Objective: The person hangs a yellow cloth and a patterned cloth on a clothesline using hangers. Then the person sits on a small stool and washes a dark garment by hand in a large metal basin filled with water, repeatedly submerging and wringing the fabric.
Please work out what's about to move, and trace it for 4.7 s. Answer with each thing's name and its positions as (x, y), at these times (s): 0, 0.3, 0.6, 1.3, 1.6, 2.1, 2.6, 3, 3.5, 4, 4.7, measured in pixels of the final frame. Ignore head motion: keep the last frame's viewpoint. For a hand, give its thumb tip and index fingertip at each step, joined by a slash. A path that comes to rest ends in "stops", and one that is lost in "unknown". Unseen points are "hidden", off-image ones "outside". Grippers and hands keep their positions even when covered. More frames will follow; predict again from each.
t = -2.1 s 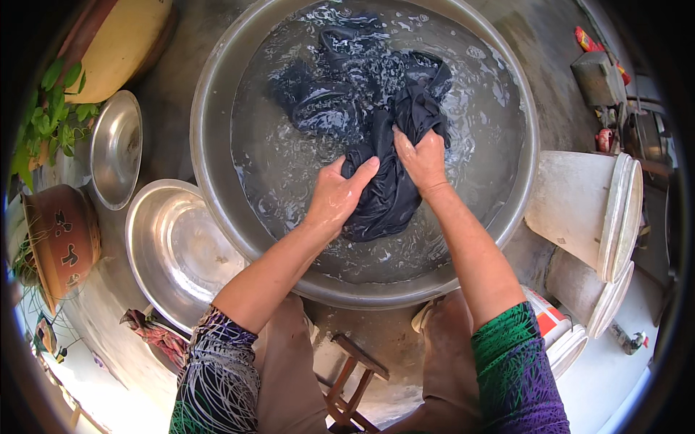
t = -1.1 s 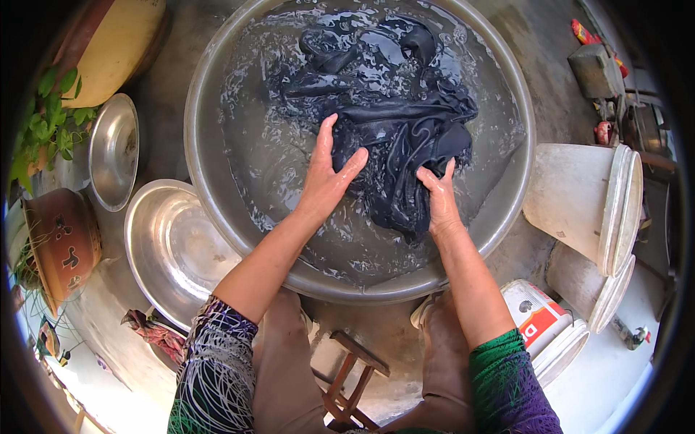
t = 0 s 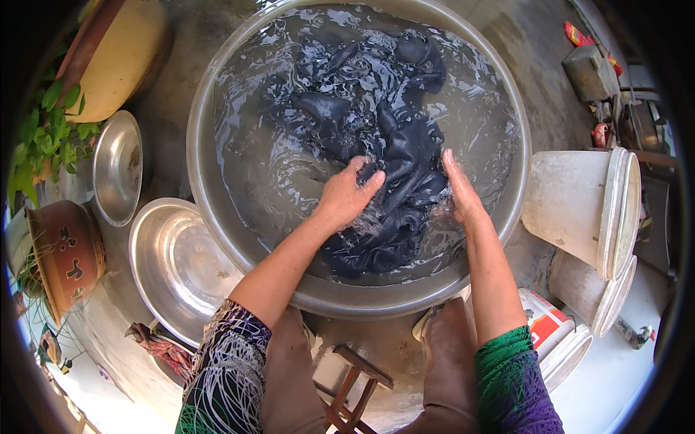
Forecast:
dark navy garment: (378, 152) (375, 151) (379, 168) (367, 164) (368, 162) (373, 177) (462, 382) (484, 380) (403, 259) (387, 268) (421, 285)
left hand: (378, 179)/(365, 166) (419, 244)/(401, 238) (383, 195)/(383, 200) (355, 154)/(388, 158) (390, 188)/(397, 197) (364, 262)/(361, 240) (392, 345)/(440, 316) (319, 302)/(508, 255) (378, 197)/(403, 187) (423, 254)/(436, 202) (465, 265)/(482, 194)
right hand: (447, 149)/(437, 164) (385, 168)/(423, 134) (431, 180)/(434, 148) (363, 227)/(405, 158) (382, 208)/(402, 158) (436, 224)/(442, 188) unknown

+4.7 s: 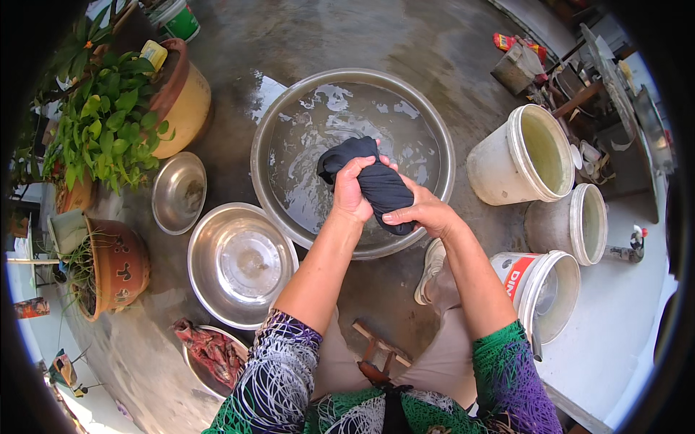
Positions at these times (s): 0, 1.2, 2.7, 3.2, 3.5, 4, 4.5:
dark navy garment: (367, 180) (349, 188) (370, 176) (374, 216) (373, 215) (378, 210) (390, 235)
left hand: (371, 158)/(378, 144) (372, 176)/(375, 176) (390, 163)/(385, 151) (409, 231)/(413, 220) (414, 240)/(413, 224) (405, 196)/(404, 199) (396, 221)/(421, 210)
right hand: (389, 217)/(389, 185) (375, 234)/(375, 215) (432, 158)/(409, 163) (386, 204)/(377, 207) (391, 220)/(381, 219) (424, 201)/(401, 204) (435, 175)/(359, 174)

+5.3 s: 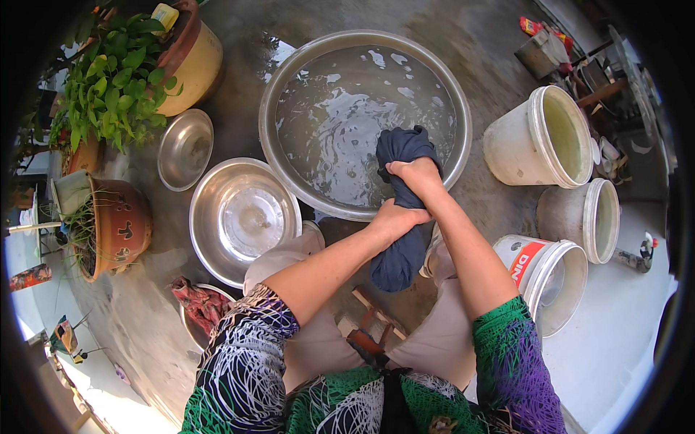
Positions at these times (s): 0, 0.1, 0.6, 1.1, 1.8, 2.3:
dark navy garment: (405, 204) (408, 209) (387, 207) (384, 193) (397, 203) (398, 209)
left hand: (430, 213)/(422, 212) (432, 205)/(430, 205) (394, 169)/(412, 179) (371, 160)/(410, 160) (425, 207)/(418, 207) (420, 187)/(425, 203)
right hand: (390, 164)/(403, 162) (392, 165)/(408, 166) (461, 126)/(435, 169) (448, 121)/(383, 119) (390, 173)/(396, 163) (395, 173)/(433, 188)

